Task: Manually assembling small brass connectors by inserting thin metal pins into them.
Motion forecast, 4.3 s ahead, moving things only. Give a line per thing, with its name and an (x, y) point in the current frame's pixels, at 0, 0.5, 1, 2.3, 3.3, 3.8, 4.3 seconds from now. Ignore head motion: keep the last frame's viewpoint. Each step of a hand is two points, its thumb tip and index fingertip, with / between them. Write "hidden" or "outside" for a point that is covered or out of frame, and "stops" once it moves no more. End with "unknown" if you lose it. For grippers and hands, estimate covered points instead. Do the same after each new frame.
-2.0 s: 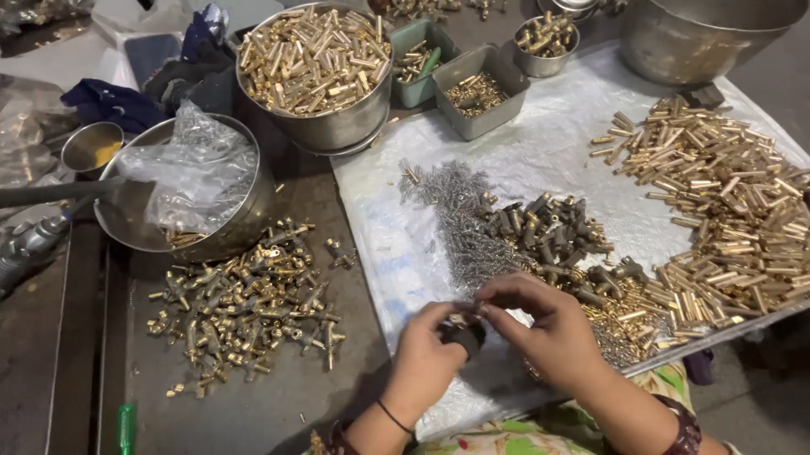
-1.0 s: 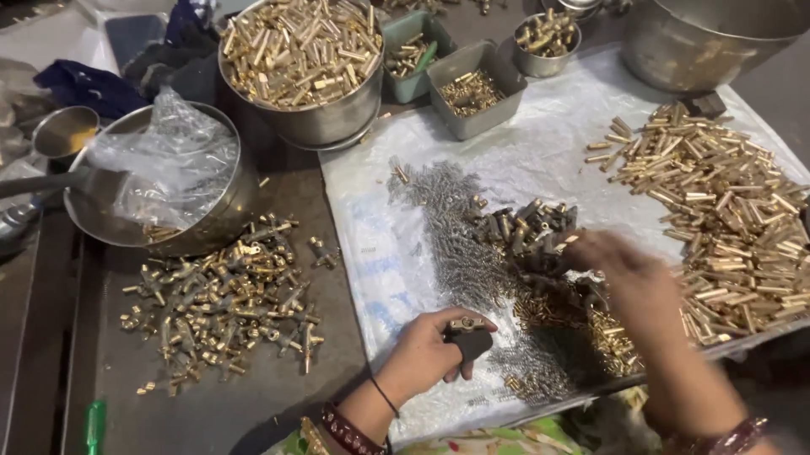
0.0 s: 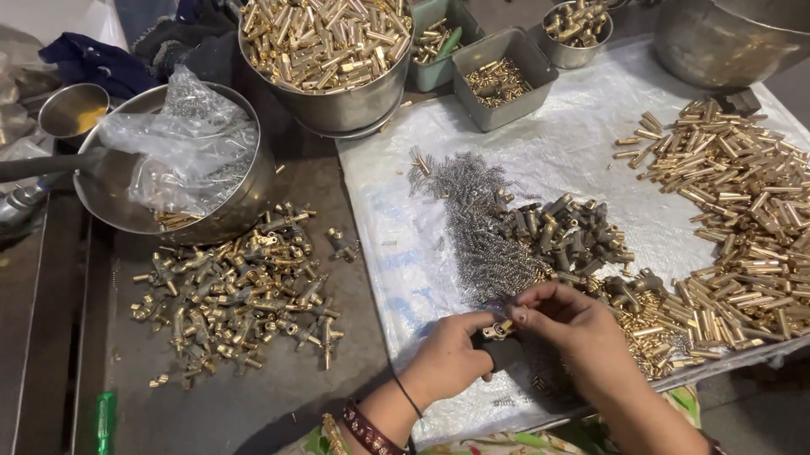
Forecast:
brass connector body: (497, 331) (497, 330) (490, 341) (474, 315) (491, 321) (499, 323) (489, 325)
left hand: (492, 358)/(512, 332) (495, 355)/(512, 334) (493, 320)/(506, 337) (459, 273)/(487, 327) (495, 319)/(513, 334) (498, 351)/(523, 328) (499, 342)/(518, 328)
right hand: (522, 316)/(522, 305) (526, 311)/(516, 299) (519, 326)/(512, 306) (534, 326)/(535, 306) (583, 141)/(583, 110) (751, 233)/(750, 218) (652, 240)/(659, 231)

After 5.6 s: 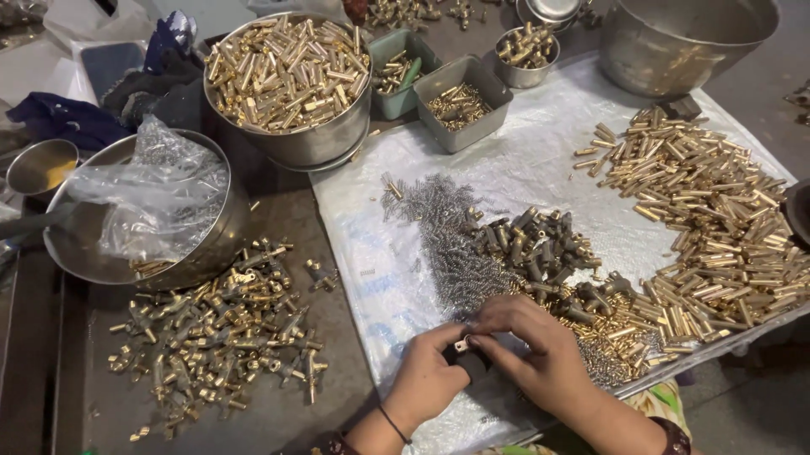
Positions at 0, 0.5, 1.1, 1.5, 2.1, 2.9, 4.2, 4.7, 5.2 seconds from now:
brass connector body: (462, 345) (439, 322) (464, 336) (466, 343) (461, 342) (455, 335) (457, 373) hidden hidden
brass connector body: hidden hidden hidden hidden hidden hidden hidden (556, 300) (514, 314)
small brass tube: hidden (649, 205) (550, 276) (473, 330) hidden hidden hidden hidden hidden
left hand: (466, 364)/(480, 340) (461, 335)/(471, 319) (471, 358)/(483, 333) (468, 366)/(478, 346) (457, 323)/(473, 345) (451, 321)/(471, 334) (461, 327)/(477, 355) (457, 332)/(478, 324) (413, 314)/(417, 295)
right hand: (480, 346)/(485, 331) (641, 201)/(640, 187) (527, 307)/(517, 293) (490, 331)/(479, 324) (507, 349)/(498, 329) (535, 324)/(535, 308) (478, 361)/(485, 347) (554, 320)/(565, 297) (459, 388)/(450, 372)

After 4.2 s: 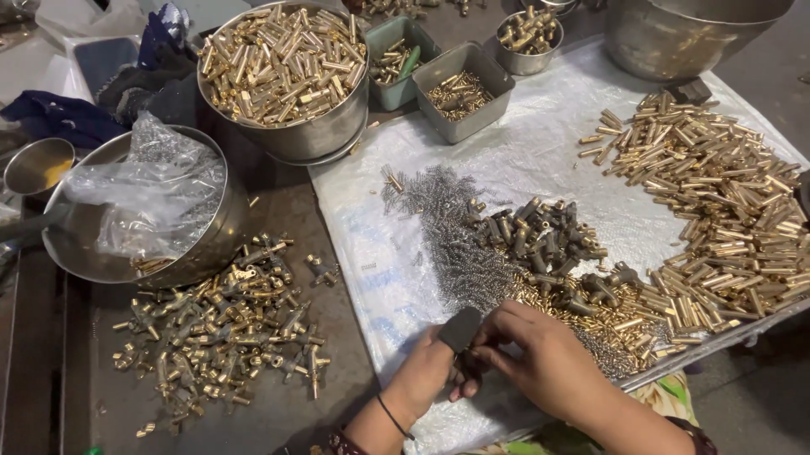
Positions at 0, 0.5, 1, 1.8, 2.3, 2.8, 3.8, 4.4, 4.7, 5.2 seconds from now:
brass connector body: hidden (561, 292) (518, 307) (455, 329) (471, 343) (473, 338) (447, 382) (444, 365) (440, 363) (433, 348)
small brass tube: hidden hidden hidden hidden (630, 251) (475, 330) hidden hidden hidden hidden
left hand: (464, 321)/(480, 349) (460, 326)/(481, 318) (415, 309)/(419, 289) (475, 345)/(483, 333) (491, 361)/(500, 348) (472, 363)/(476, 348) (466, 350)/(479, 356) (458, 331)/(469, 354) (448, 327)/(470, 345) (427, 302)/(452, 347)
right hand: (481, 355)/(489, 340) (559, 313)/(570, 289) (463, 382)/(453, 366) (639, 259)/(654, 248) (622, 262)/(633, 250) (490, 323)/(480, 313) (480, 364)/(470, 336) (561, 283)/(561, 256) (515, 325)/(512, 307) (506, 329)/(510, 305)

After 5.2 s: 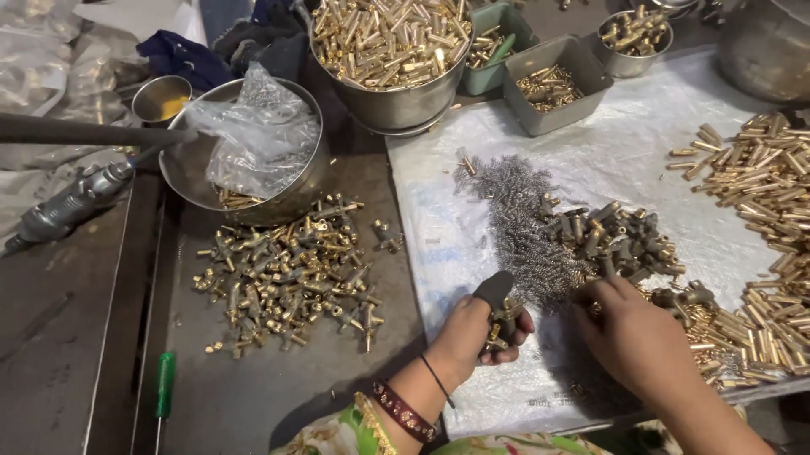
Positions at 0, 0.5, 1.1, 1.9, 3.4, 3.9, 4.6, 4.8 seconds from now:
brass connector body: (502, 322) (496, 336) (496, 345) hidden hidden hidden hidden hidden
brass connector body: hidden hidden hidden hidden (501, 322) (508, 330) (497, 342) (494, 345)
left hand: (502, 277)/(521, 325) (497, 288)/(513, 320) (519, 305)/(510, 345) (491, 337)/(500, 329) (516, 339)/(530, 332) (502, 358)/(520, 340) (516, 335)/(524, 345) (502, 312)/(515, 334)
right hand: (577, 319)/(584, 297) (527, 328)/(520, 308) (595, 298)/(612, 282) (436, 251)/(421, 241) (753, 265)/(774, 256) (540, 317)/(528, 312) (532, 340)/(528, 324) (634, 281)/(632, 264)

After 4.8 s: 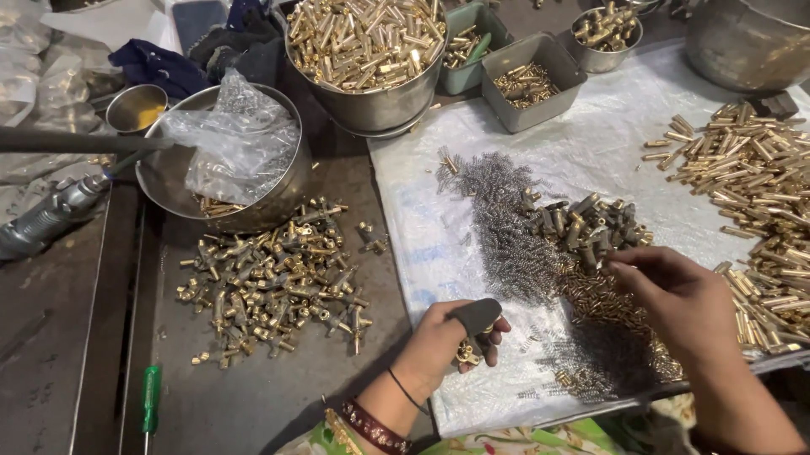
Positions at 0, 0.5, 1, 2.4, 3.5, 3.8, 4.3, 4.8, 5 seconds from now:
brass connector body: (481, 341) (460, 320) (464, 320) (492, 322) (495, 331) (495, 336) (487, 335) (478, 334) (473, 323)
left hand: (488, 307)/(502, 329) (459, 277)/(477, 314) (460, 280)/(479, 313) (508, 335)/(512, 331) (496, 355)/(512, 333) (498, 353)/(514, 327) (499, 328)/(510, 344) (483, 301)/(499, 325) (466, 286)/(492, 323)
right hand: (615, 272)/(613, 255) (571, 322)/(571, 308) (520, 311)/(517, 293) (768, 219)/(769, 209) (526, 322)/(511, 315) (518, 324)/(512, 323) (514, 332)/(503, 324) (539, 341)/(535, 319) (540, 343)/(533, 324)

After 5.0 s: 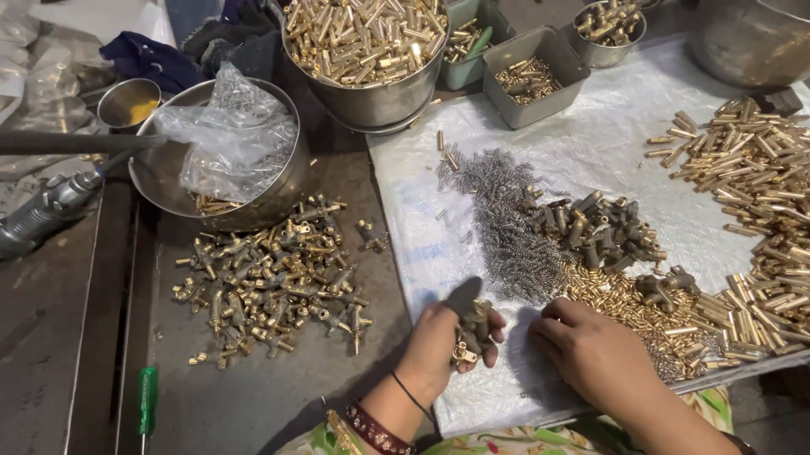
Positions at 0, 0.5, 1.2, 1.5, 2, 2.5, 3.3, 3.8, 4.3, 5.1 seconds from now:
brass connector body: (476, 322) (473, 327) (474, 334) (472, 348) (307, 246) hidden hidden hidden hidden hidden
brass connector body: hidden hidden hidden hidden hidden (650, 277) (569, 309) (503, 334) (497, 324) (500, 333)
small brass tube: hidden hidden hidden hidden hidden hidden hidden hidden (688, 229) (511, 326)
left hand: (469, 286)/(495, 323) (470, 284)/(489, 323) (474, 297)/(491, 321) (474, 311)/(487, 321) (321, 268)/(298, 239) (516, 358)/(532, 327) (485, 328)/(491, 313) (500, 356)/(520, 321) (506, 347)/(519, 332) (518, 357)/(521, 347)
right hand: (543, 343)/(536, 324) (555, 333)/(536, 310) (503, 331)/(497, 312) (508, 345)/(497, 313) (661, 273)/(666, 264) (667, 281)/(675, 270) (533, 349)/(514, 319) (523, 332)/(521, 317) (693, 242)/(706, 242) (526, 332)/(520, 317)

